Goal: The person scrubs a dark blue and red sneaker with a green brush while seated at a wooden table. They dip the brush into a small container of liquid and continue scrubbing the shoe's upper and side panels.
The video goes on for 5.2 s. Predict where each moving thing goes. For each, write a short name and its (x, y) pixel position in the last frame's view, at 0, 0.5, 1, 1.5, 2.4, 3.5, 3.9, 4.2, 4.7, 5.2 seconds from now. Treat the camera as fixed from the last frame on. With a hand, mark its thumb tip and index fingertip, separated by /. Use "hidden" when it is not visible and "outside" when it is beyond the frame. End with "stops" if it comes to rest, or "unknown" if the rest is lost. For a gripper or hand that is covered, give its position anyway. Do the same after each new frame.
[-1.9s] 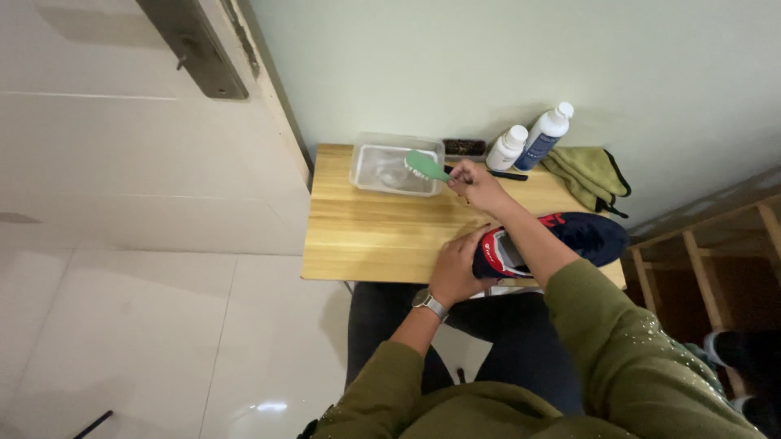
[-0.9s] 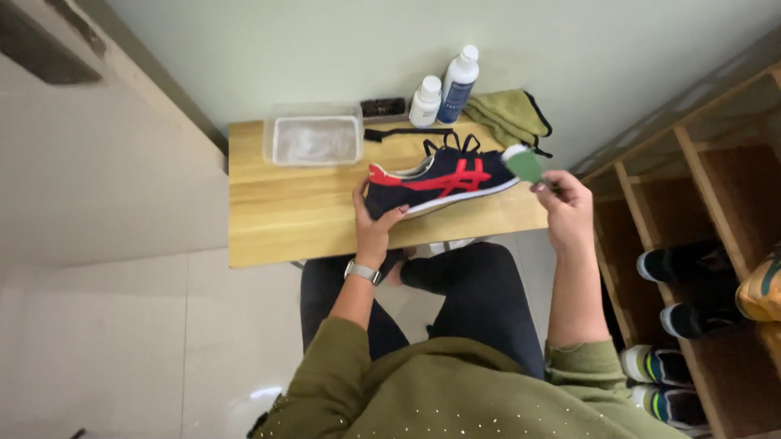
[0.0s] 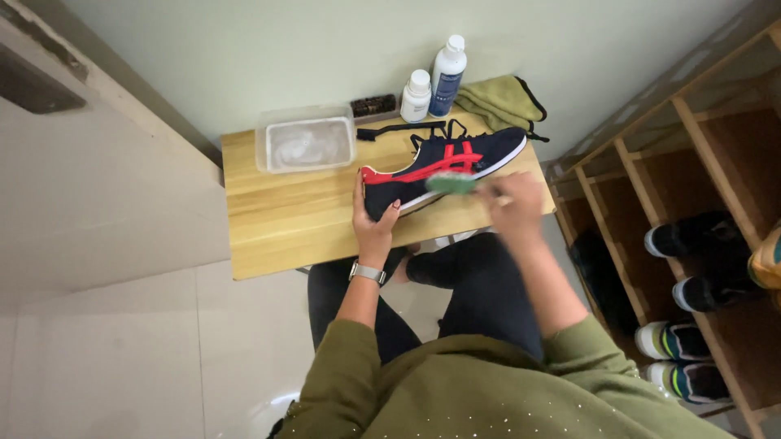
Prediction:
dark blue and red sneaker: (439, 167) (441, 169) (447, 170) (450, 165) (461, 178) (469, 184) (471, 179) (471, 179) (461, 167) (464, 166)
green scrubbing brush: (459, 184) (510, 158) (517, 158) (476, 177) (506, 182) (541, 179) (543, 161) (532, 164) (501, 170) (470, 194)
left hand: (397, 203)/(357, 171) (398, 204)/(357, 171) (406, 208)/(365, 172) (411, 211)/(369, 172) (422, 225)/(385, 174) (423, 225)/(391, 175) (427, 225)/(395, 174) (427, 225)/(396, 174) (425, 214)/(388, 170) (422, 212)/(390, 168)
right hand: (475, 185)/(483, 187) (530, 165)/(536, 171) (530, 166)/(540, 166) (491, 181)/(500, 183) (532, 166)/(533, 184) (575, 153)/(575, 158) (569, 136)/(569, 159) (570, 136)/(567, 153) (539, 150)/(537, 171) (500, 170)/(505, 190)

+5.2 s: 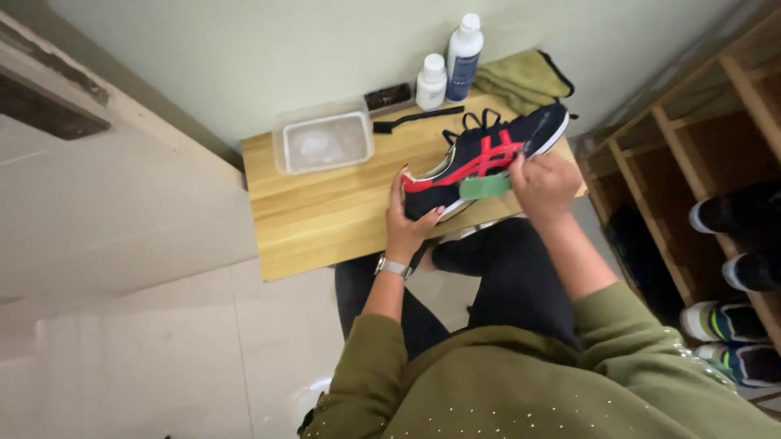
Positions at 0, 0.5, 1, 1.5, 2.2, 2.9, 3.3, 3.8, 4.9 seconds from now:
dark blue and red sneaker: (483, 159) (496, 170) (536, 173) (514, 177) (507, 181) stops
green scrubbing brush: (492, 185) (569, 161) (601, 180) (552, 189) (579, 185) (555, 208) (580, 194) (557, 201) (602, 171)
left hand: (442, 210)/(406, 166) (453, 226)/(417, 173) (491, 224)/(479, 185) (510, 202)/(508, 157) (500, 204)/(509, 159) stops
right hand: (523, 158)/(529, 179) (617, 136)/(614, 164) (617, 184)/(609, 189) (568, 188)/(576, 196) (589, 187)/(601, 189) (569, 201)/(587, 199) (597, 183)/(614, 185) (570, 167)/(581, 189) (633, 150)/(628, 176)

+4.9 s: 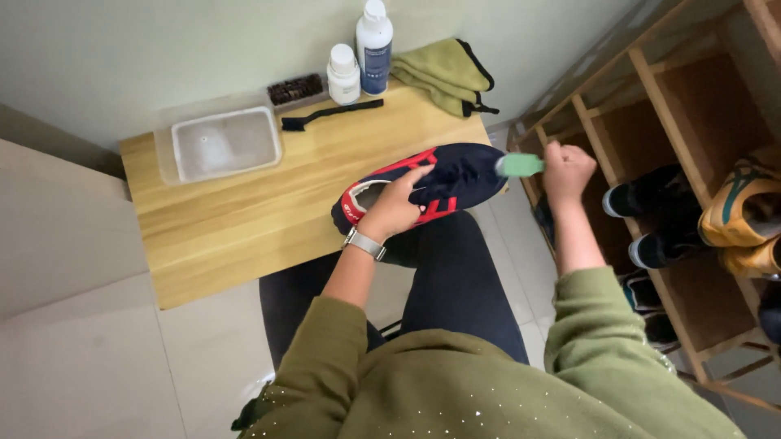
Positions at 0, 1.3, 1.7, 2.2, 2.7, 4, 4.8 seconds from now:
green scrubbing brush: (526, 165) (482, 196) (484, 172) (444, 199) (488, 170) (478, 188) (458, 195)
left hand: (424, 207)/(434, 164) (424, 206)/(433, 161) (415, 191)/(422, 154) (416, 172)/(423, 155) (422, 172)/(424, 154) (457, 203)/(430, 162) (429, 174)/(433, 166)
right hand: (554, 143)/(550, 170) (516, 163)/(515, 180) (520, 146)/(519, 171) (476, 168)/(480, 188) (521, 157)/(520, 178) (512, 158)/(506, 184) (492, 170)/(496, 192)

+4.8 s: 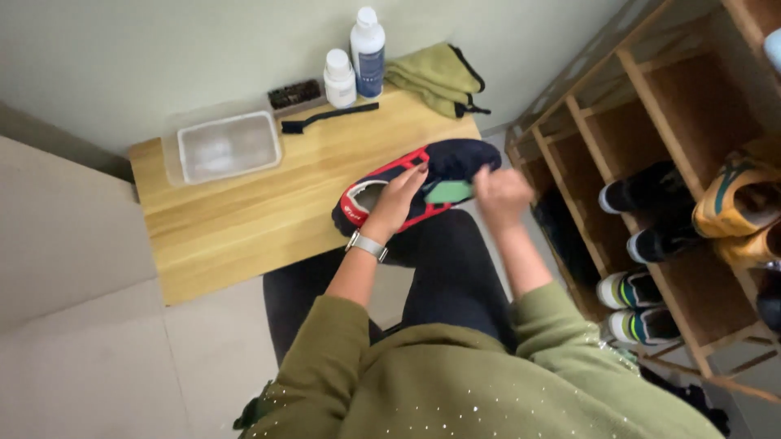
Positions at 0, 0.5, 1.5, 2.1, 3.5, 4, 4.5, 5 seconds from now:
dark blue and red sneaker: (420, 182) (418, 182) (421, 176) (422, 178) (423, 177) (424, 171) (444, 172) (428, 181)
green scrubbing brush: (454, 191) (481, 183) (458, 199) (475, 183) (525, 161) (530, 165) (514, 162) (491, 159)
left hand: (424, 169)/(428, 163) (437, 170)/(431, 159) (450, 177)/(436, 158) (446, 175)/(436, 160) (395, 172)/(387, 178) (415, 166)/(406, 175) (432, 144)/(443, 152) (412, 178)/(434, 176)
right hand: (486, 166)/(491, 187) (515, 166)/(513, 187) (494, 171)/(496, 188) (505, 160)/(508, 179) (543, 161)/(527, 178) (538, 181)/(531, 187) (521, 178)/(513, 176) (506, 173)/(501, 174)

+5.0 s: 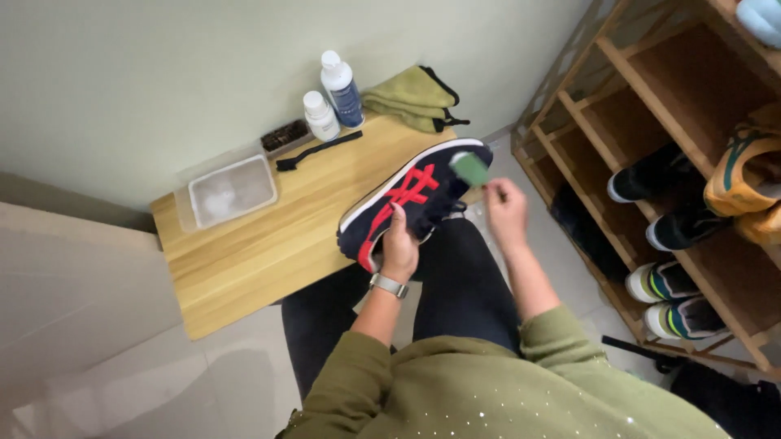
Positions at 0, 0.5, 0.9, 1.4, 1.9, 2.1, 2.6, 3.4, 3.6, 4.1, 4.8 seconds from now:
dark blue and red sneaker: (412, 201) (414, 205) (415, 204) (418, 206) (417, 207) (418, 210) stops
green scrubbing brush: (473, 172) (456, 179) (478, 166) (442, 198) (459, 183) (484, 173) (453, 196) (450, 190) (451, 188) (515, 160) (497, 171)
left hand: (395, 201)/(418, 196) (405, 212)/(428, 206) (403, 214)/(424, 205) (419, 223)/(431, 216) (422, 216)/(430, 215) (425, 219)/(431, 217) (431, 227)/(439, 221) (434, 223)/(443, 225) (437, 234)/(442, 225) stops
right hand: (490, 183)/(485, 185) (472, 189)/(469, 190) (497, 174)/(493, 175) (462, 199)/(462, 199) (481, 194)/(482, 198) (498, 179)/(499, 182) (480, 207)/(470, 211) (465, 197)/(464, 202) (475, 189)/(473, 197) (534, 169)/(528, 172) (510, 177)/(508, 179)

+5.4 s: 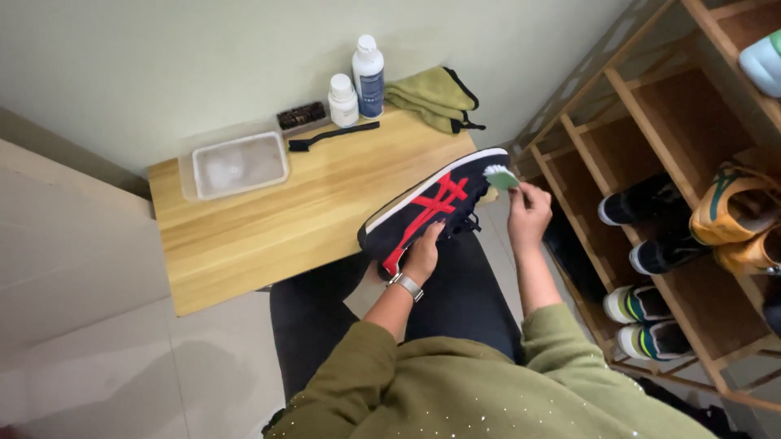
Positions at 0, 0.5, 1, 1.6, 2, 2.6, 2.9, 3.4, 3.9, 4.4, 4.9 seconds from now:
green scrubbing brush: (504, 180) (479, 190) (466, 201) (457, 216) (482, 188) (472, 187) (474, 191) (505, 181) (474, 195) (524, 179) (513, 183)
right hand: (516, 191)/(514, 186) (496, 196)/(492, 199) (481, 206)/(478, 210) (473, 218)/(472, 221) (506, 197)/(499, 202) (479, 203)/(488, 194) (476, 213)/(487, 209) (504, 199)/(509, 201) (473, 217)/(483, 213) (519, 199)/(526, 197) (512, 204)/(510, 202)

